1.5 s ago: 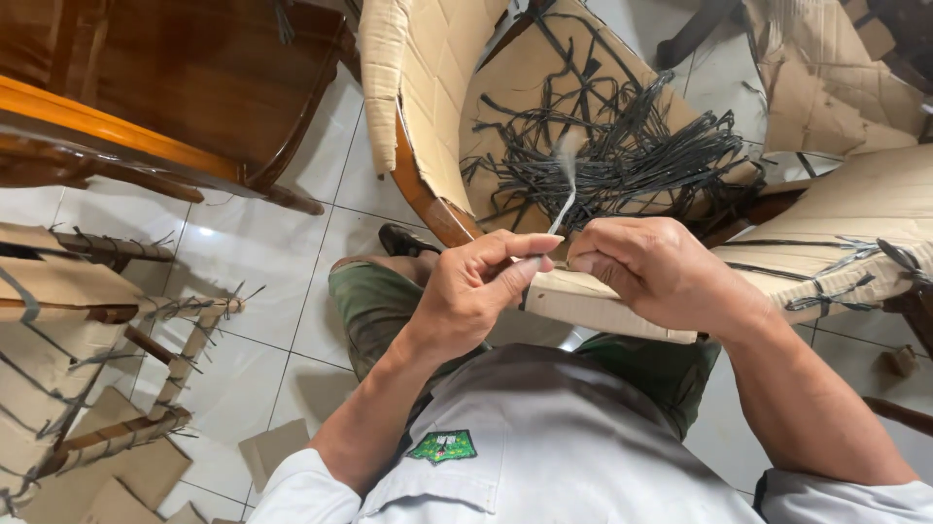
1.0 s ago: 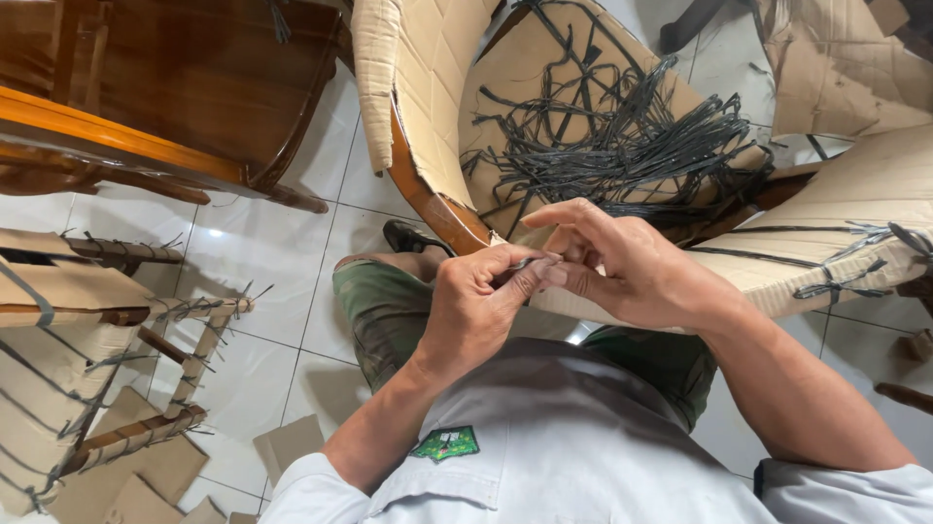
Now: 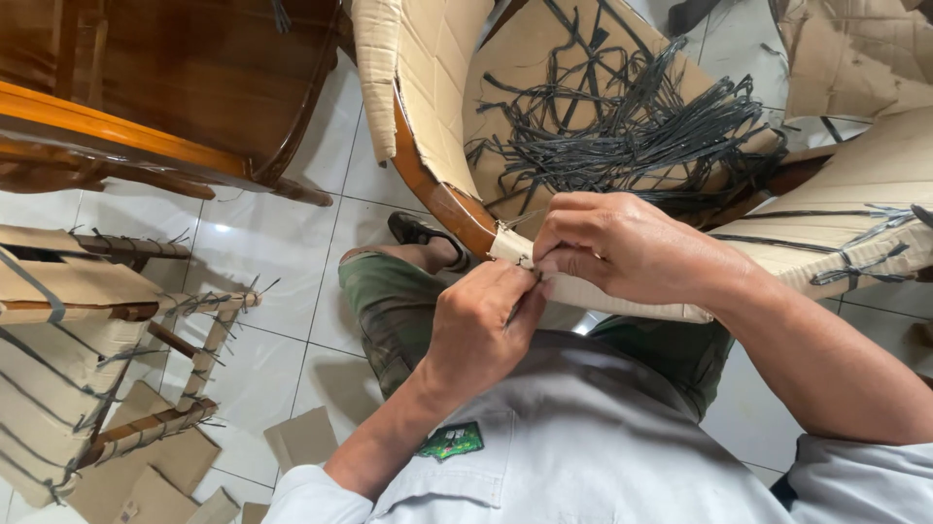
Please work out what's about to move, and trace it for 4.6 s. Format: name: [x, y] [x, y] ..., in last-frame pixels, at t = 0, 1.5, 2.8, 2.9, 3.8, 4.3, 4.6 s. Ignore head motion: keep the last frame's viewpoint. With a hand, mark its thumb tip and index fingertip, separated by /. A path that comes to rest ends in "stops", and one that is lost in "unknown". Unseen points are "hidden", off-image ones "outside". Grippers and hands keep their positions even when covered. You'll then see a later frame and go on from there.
dark plastic tie string: [532, 271] [540, 239] [523, 254] [522, 259] [540, 250] [600, 241] [558, 274]
left hand: [559, 283]/[538, 302] [553, 266]/[552, 265] [526, 256]/[520, 248] [520, 264]/[510, 245] [534, 280]/[519, 262] [594, 262]/[581, 230] [563, 350]/[539, 312]
right hand: [548, 260]/[554, 257] [610, 238]/[552, 206] [548, 268]/[526, 246] [544, 265]/[538, 263] [563, 214]/[572, 228] [570, 234]/[582, 235] [547, 241]/[570, 253]

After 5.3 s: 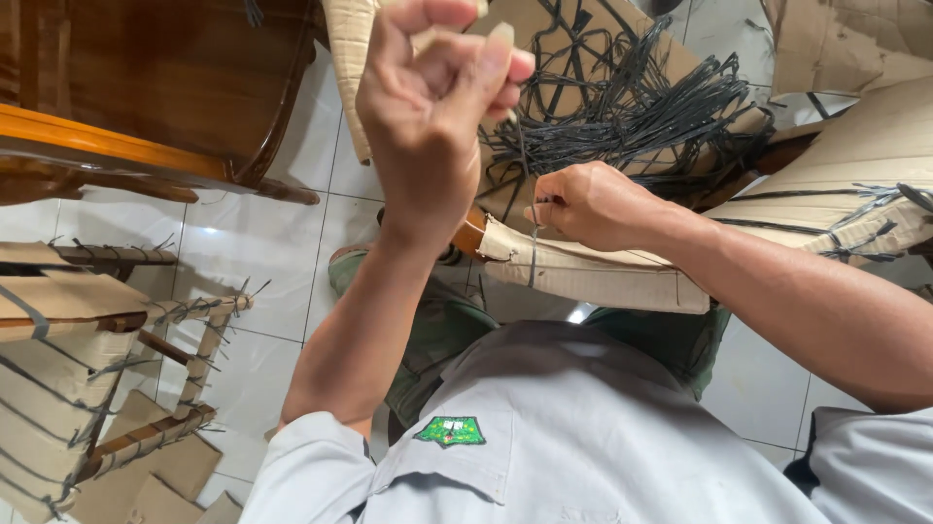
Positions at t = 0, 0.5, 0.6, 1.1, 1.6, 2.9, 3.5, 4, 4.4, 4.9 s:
dark plastic tie string: [532, 247] [529, 259] [530, 252] [512, 244] [528, 267] [543, 233] [549, 228] [547, 222] [547, 223] [542, 232]
left hand: [505, 63]/[474, 28] [443, 346]/[400, 305] [366, 269]/[334, 233] [326, 220]/[302, 194] [357, 256]/[354, 244] [560, 207]/[547, 221] [556, 239]/[553, 235] [548, 222]/[544, 224] [546, 215]/[537, 223] [544, 213]/[536, 220]
right hand: [538, 213]/[551, 221] [530, 220]/[549, 223] [532, 214]/[548, 219] [527, 218]/[530, 235] [528, 217]/[537, 240] [566, 224]/[574, 240] [561, 202]/[565, 220] [575, 230]/[574, 214] [578, 214]/[582, 206] [576, 211]/[588, 237]

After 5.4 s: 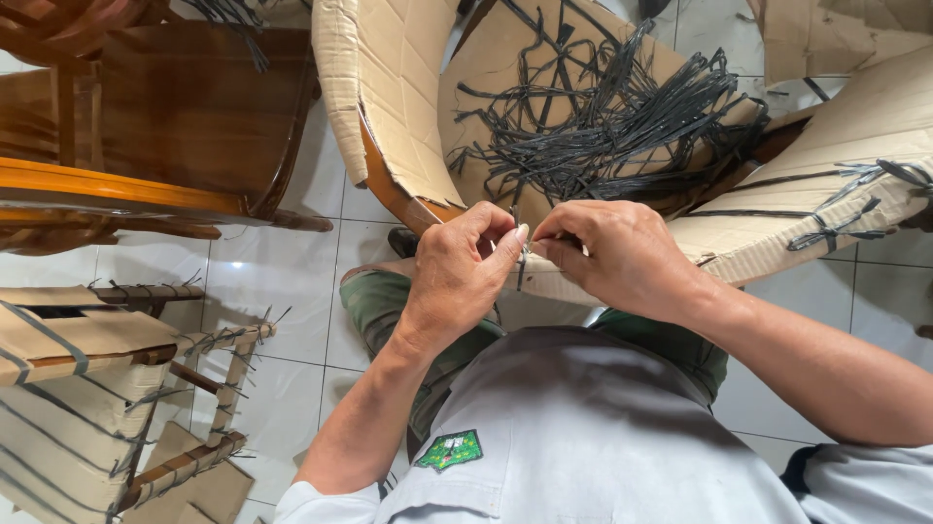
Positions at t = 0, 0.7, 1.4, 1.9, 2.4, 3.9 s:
dark plastic tie string: [525, 250] [523, 257] [527, 266] [526, 269] [526, 265] [522, 280]
left hand: [519, 237]/[519, 243] [497, 255]/[507, 210] [514, 256]/[536, 224] [512, 256]/[537, 224] [512, 255]/[532, 223] [475, 273]/[459, 253]
right hand: [546, 250]/[549, 245] [536, 243]/[539, 259] [534, 238]/[553, 271] [541, 233]/[555, 267] [521, 230]/[522, 241] [549, 163]/[547, 172]

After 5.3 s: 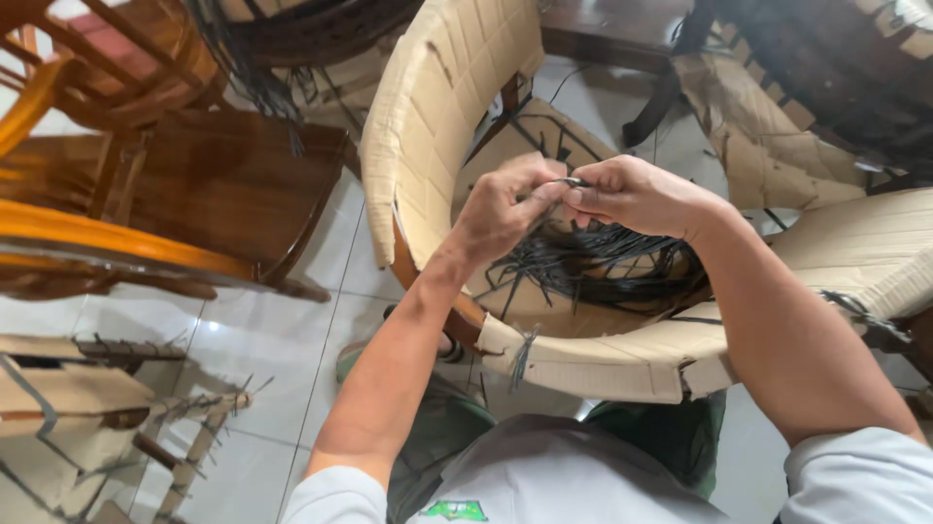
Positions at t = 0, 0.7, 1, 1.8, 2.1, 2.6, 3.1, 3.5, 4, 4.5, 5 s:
dark plastic tie string: [571, 182] [553, 126] [566, 116] [558, 185] [552, 165] [558, 163] [572, 136] [549, 198] [542, 185] [558, 198] [588, 260]
left hand: [557, 188]/[568, 186] [425, 143]/[433, 163] [414, 154]/[424, 170] [526, 194]/[526, 205] [483, 177]/[490, 190] [454, 173]/[464, 187] [487, 165]/[481, 172] [556, 205]/[543, 183] [533, 194]/[529, 202] [541, 212]/[540, 213] [560, 267]/[562, 263]
right hand: [571, 198]/[577, 224] [698, 87]/[700, 119] [753, 70]/[745, 82] [596, 178]/[596, 184] [631, 151]/[628, 156] [662, 134]/[662, 140] [680, 80]/[667, 122] [549, 180]/[562, 212] [558, 176]/[557, 190] [583, 169]/[596, 207] [825, 462]/[783, 477]

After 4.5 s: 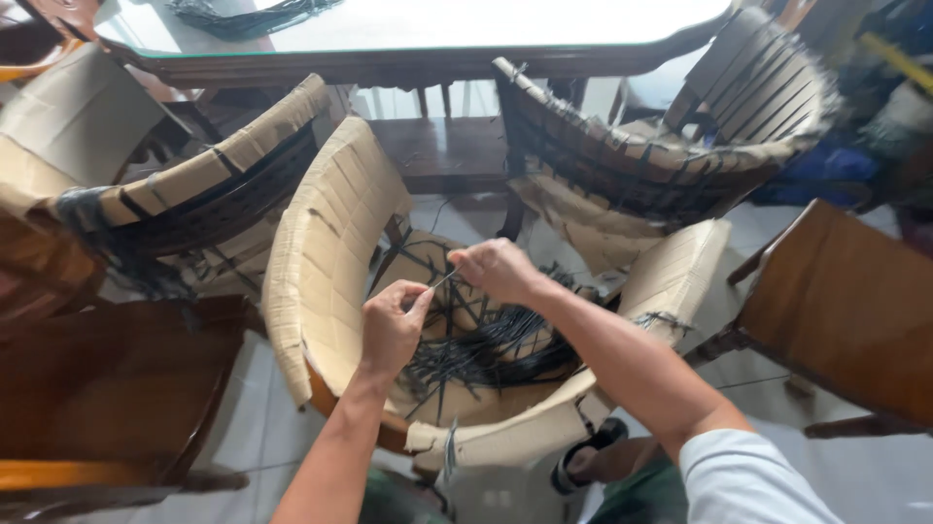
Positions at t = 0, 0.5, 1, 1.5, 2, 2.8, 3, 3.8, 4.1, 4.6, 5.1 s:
dark plastic tie string: [443, 278] [486, 324] [486, 351] [486, 374] [493, 370] [546, 400] [546, 366] [538, 435] [551, 438] [522, 405] [518, 378]
left hand: [432, 292]/[431, 293] [465, 336]/[466, 332] [479, 376]/[478, 379] [480, 375]/[473, 374] [457, 321]/[423, 331] [514, 379]/[529, 381] [524, 390]/[522, 379] [541, 427]/[547, 427] [535, 441]/[536, 443] [535, 416]/[507, 439] [526, 400]/[509, 428]
right hand: [457, 252]/[477, 279] [690, 425]/[674, 451] [501, 419]/[499, 406] [513, 424]/[506, 423] [573, 493]/[581, 508] [549, 486]/[557, 499] [551, 484]/[562, 500] [564, 499]/[562, 507] [566, 420]/[562, 439] [541, 418]/[542, 417] [523, 420]/[522, 381]

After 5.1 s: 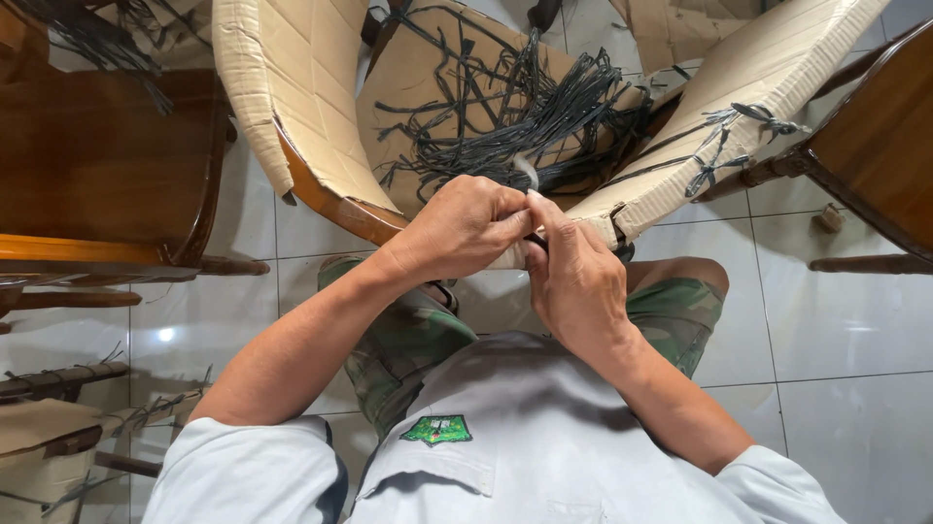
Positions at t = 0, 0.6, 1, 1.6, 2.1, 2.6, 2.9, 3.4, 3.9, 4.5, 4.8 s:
dark plastic tie string: [531, 189] [517, 237] [513, 237] [514, 250] [508, 246] [517, 245] [518, 254] [522, 244] [539, 227] [532, 238] [526, 254]
left hand: [538, 216]/[514, 248] [533, 188]/[518, 216] [518, 186]/[511, 180] [499, 248]/[489, 250] [480, 176]/[474, 188] [518, 209]/[491, 230] [528, 209]/[520, 232] [523, 223]/[524, 229] [534, 234]/[510, 250] [530, 236]/[524, 250] [518, 249]/[526, 239]
right hand: [531, 240]/[535, 192] [513, 241]/[512, 221] [526, 247]/[516, 253] [528, 257]/[521, 250] [538, 294]/[539, 298] [537, 290]/[533, 295] [539, 286]/[534, 287] [552, 282]/[549, 283] [548, 214]/[544, 206] [555, 257]/[557, 261] [539, 276]/[538, 277]

